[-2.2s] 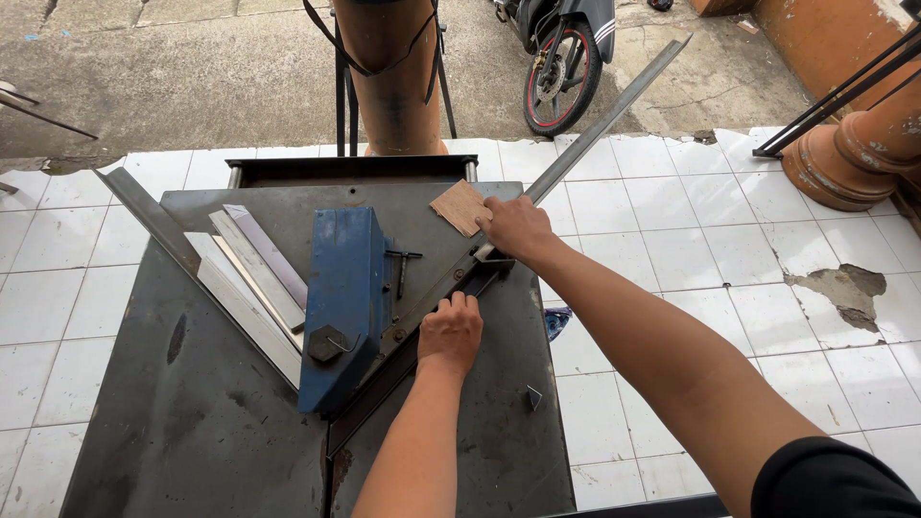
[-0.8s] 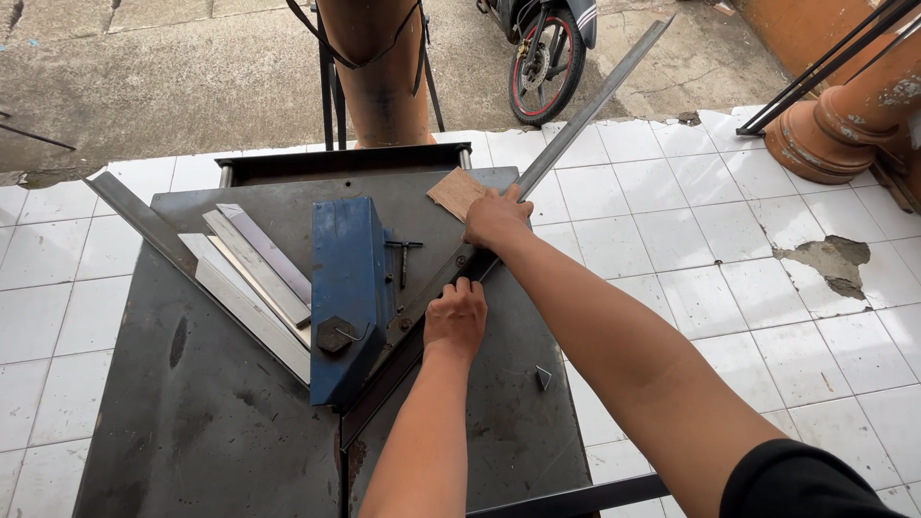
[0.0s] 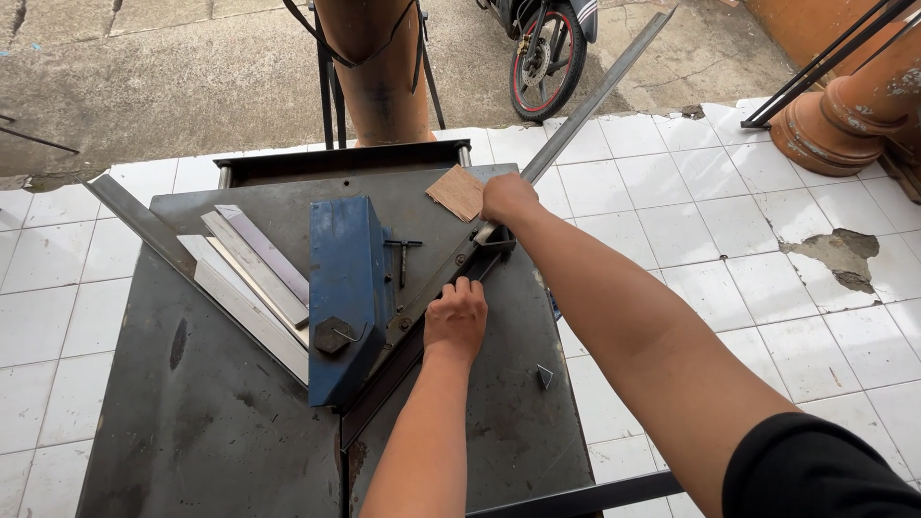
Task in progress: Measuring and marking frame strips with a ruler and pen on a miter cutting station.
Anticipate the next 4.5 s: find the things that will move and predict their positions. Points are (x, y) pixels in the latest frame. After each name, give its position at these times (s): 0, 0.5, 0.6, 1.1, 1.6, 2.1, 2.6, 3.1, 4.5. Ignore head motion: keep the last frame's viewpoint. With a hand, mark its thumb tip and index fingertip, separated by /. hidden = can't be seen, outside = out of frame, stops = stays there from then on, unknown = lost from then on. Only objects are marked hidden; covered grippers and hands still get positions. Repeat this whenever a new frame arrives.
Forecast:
long black frame strip: (590, 495) (590, 495) (590, 495) (590, 495) (590, 495) (590, 495) outside outside (123, 335)
short mitered black frame strip: (406, 357) (405, 357) (408, 354) (417, 339) (417, 339) (420, 346) (467, 412) (498, 464) outside
left hand: (468, 304)/(468, 306) (468, 305)/(468, 306) (466, 301)/(465, 305) (539, 300)/(549, 289) (542, 301)/(550, 287) (456, 420)/(463, 411) outside outside (290, 420)/(229, 399)
right hand: (480, 203)/(496, 206) (483, 209)/(497, 206) (479, 208)/(501, 195) (580, 319)/(575, 315) (518, 306)/(516, 308) (442, 352)/(432, 338) (456, 435)/(446, 408) (480, 491)/(470, 475) (372, 467)/(372, 442)

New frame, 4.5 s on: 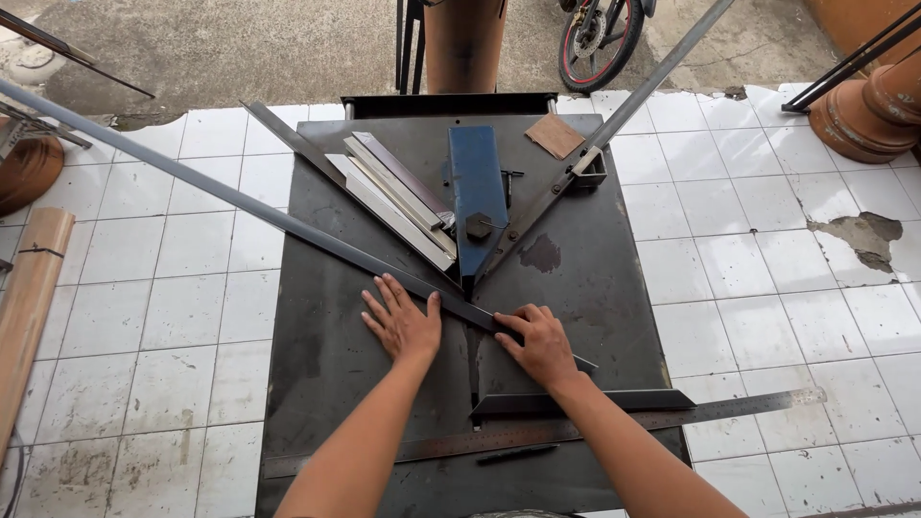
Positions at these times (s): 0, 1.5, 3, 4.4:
long black frame strip: (295, 227) (321, 175) (330, 187) (310, 176)
left hand: (436, 296)/(387, 278) (414, 256)/(383, 229) (426, 265)/(387, 231) (416, 291)/(399, 244)
right hand: (498, 335)/(497, 318) (509, 299)/(513, 287) (513, 309)/(512, 285) (498, 320)/(504, 307)

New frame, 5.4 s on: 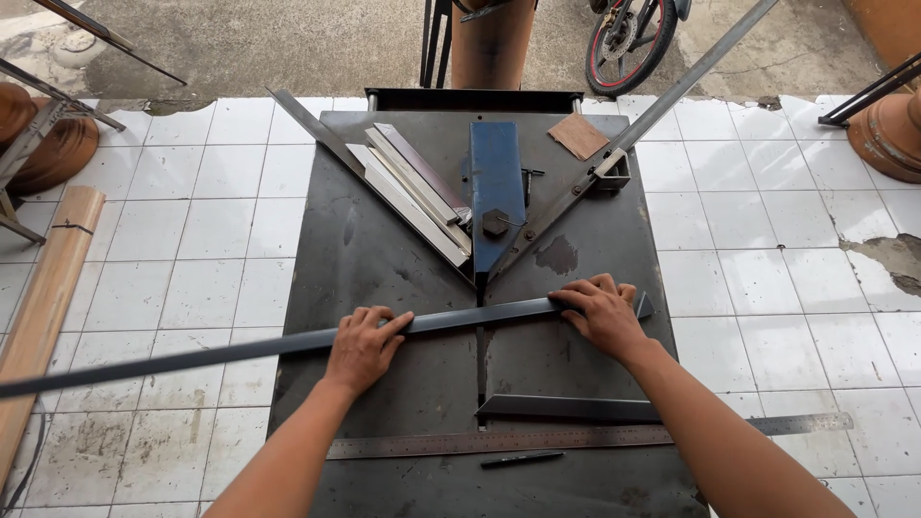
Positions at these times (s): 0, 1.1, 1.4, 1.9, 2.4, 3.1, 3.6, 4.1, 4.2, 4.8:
long black frame strip: (317, 341) (446, 343) (448, 341) (443, 346) (431, 356) (431, 359) (425, 343) (431, 339) (432, 346) (340, 416)
left hand: (401, 337)/(409, 316) (444, 360)/(441, 340) (444, 360)/(440, 339) (445, 357)/(446, 341) (447, 355)/(446, 346) (449, 355)/(447, 350) (450, 330)/(448, 325) (452, 334)/(449, 329) (451, 342)/(449, 337) (413, 349)/(424, 322)
right hand: (562, 309)/(554, 294) (533, 267)/(551, 239) (535, 261)/(557, 232) (521, 271)/(545, 241) (520, 271)/(545, 243) (514, 310)/(517, 275) (525, 290)/(516, 254) (526, 290)/(518, 257) (527, 300)/(519, 264) (527, 317)/(517, 298)

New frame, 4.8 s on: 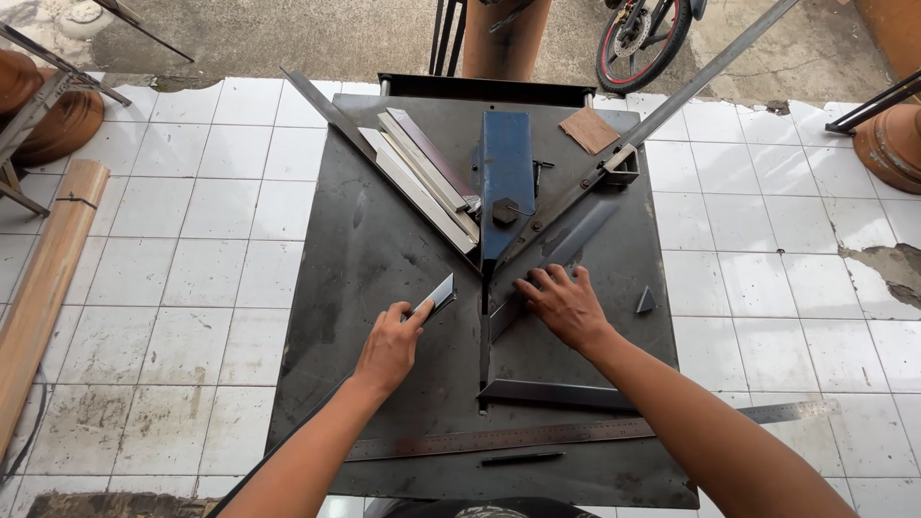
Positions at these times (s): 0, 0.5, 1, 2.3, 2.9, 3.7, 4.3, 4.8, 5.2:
long black frame strip: (345, 388) (252, 330) (262, 276) (346, 148) (354, 154) (359, 131) (335, 144) (288, 197) (296, 304)
short mitered black frame strip: (554, 269) (581, 353) stops
small triangular offcut: hidden hidden hidden hidden hidden hidden (505, 310) (593, 296) (593, 296)
left hand: (417, 328)/(429, 302) (435, 329)/(459, 317) (445, 318)/(468, 315) (448, 257)/(415, 224) (458, 266)/(421, 230) (458, 230)/(425, 198) (442, 277)/(431, 236) (454, 314)/(439, 280) (437, 307)/(439, 290)
right hand: (530, 302)/(521, 283) (529, 354)/(522, 328) (532, 352)/(532, 329) (529, 281)/(534, 267) (532, 280)/(537, 254) (534, 250)/(535, 222) (495, 320)/(501, 311) (491, 335)/(495, 304) (543, 302)/(540, 283)

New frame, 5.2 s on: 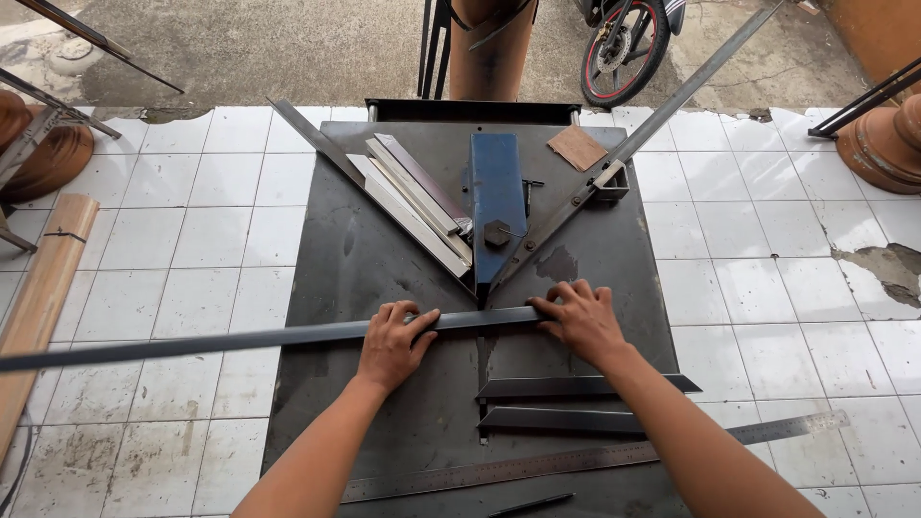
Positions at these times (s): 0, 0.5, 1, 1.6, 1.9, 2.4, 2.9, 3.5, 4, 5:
long black frame strip: (288, 337) (400, 379) (424, 368) (469, 330) (466, 332) (449, 349) (445, 341) (445, 331) (373, 401) (295, 272)
short mitered black frame strip: hidden hidden hidden hidden hidden hidden hidden hidden (547, 259) (582, 318)
left hand: (433, 333)/(435, 315) (474, 342)/(470, 327) (471, 345)/(462, 331) (459, 351)/(461, 332) (462, 349)/(462, 336) (461, 351)/(461, 344) (457, 344)/(459, 338) (456, 336)/(457, 329) (417, 377)/(434, 340) (424, 333)/(451, 327)
right hand: (541, 323)/(537, 303) (513, 334)/(530, 300) (515, 310)/(531, 280) (537, 278)/(554, 249) (540, 273)/(554, 245) (519, 289)/(532, 262) (519, 284)/(532, 255) (519, 275)/(530, 248) (523, 305)/(531, 284) (530, 336)/(501, 335)

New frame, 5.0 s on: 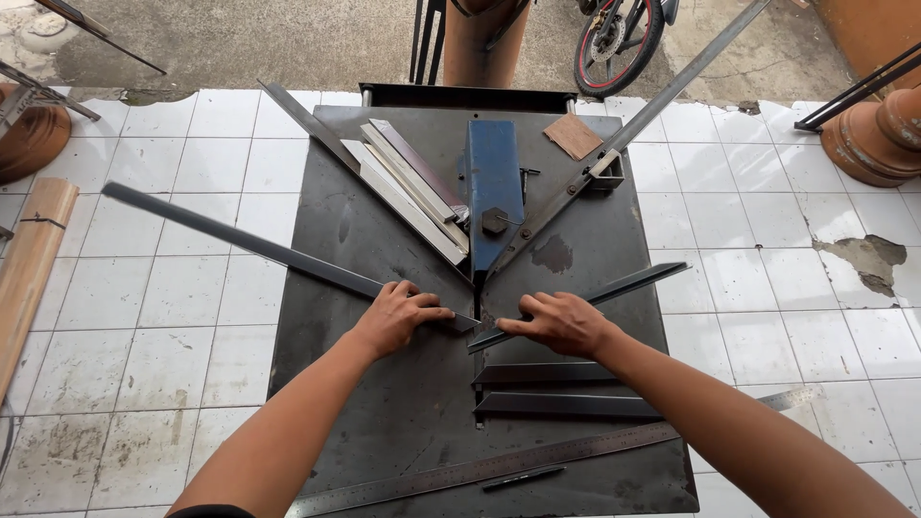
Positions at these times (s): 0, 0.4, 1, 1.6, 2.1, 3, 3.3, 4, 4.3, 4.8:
long black frame strip: (291, 258) (337, 229) (347, 207) (364, 196) (367, 194) (361, 189) (357, 208) (304, 354) (311, 355) (327, 352)
short mitered black frame strip: (578, 305) (580, 341) (584, 354) stops
left hand: (420, 319)/(448, 313) (437, 310)/(456, 306) (445, 285)/(406, 249) (446, 283)/(410, 241) (448, 279)/(413, 236) (452, 276)/(415, 236) (435, 301)/(421, 259) (443, 320)/(430, 304) (448, 315)/(434, 300) (451, 319)/(438, 308)
right hand: (526, 322)/(499, 321) (529, 353)/(504, 335) (508, 313)/(508, 293) (528, 305)/(517, 273) (530, 300)/(515, 267) (494, 305)/(507, 274) (520, 314)/(525, 300) (518, 299)/(517, 300) (516, 291)/(515, 296) (506, 301)/(505, 300)

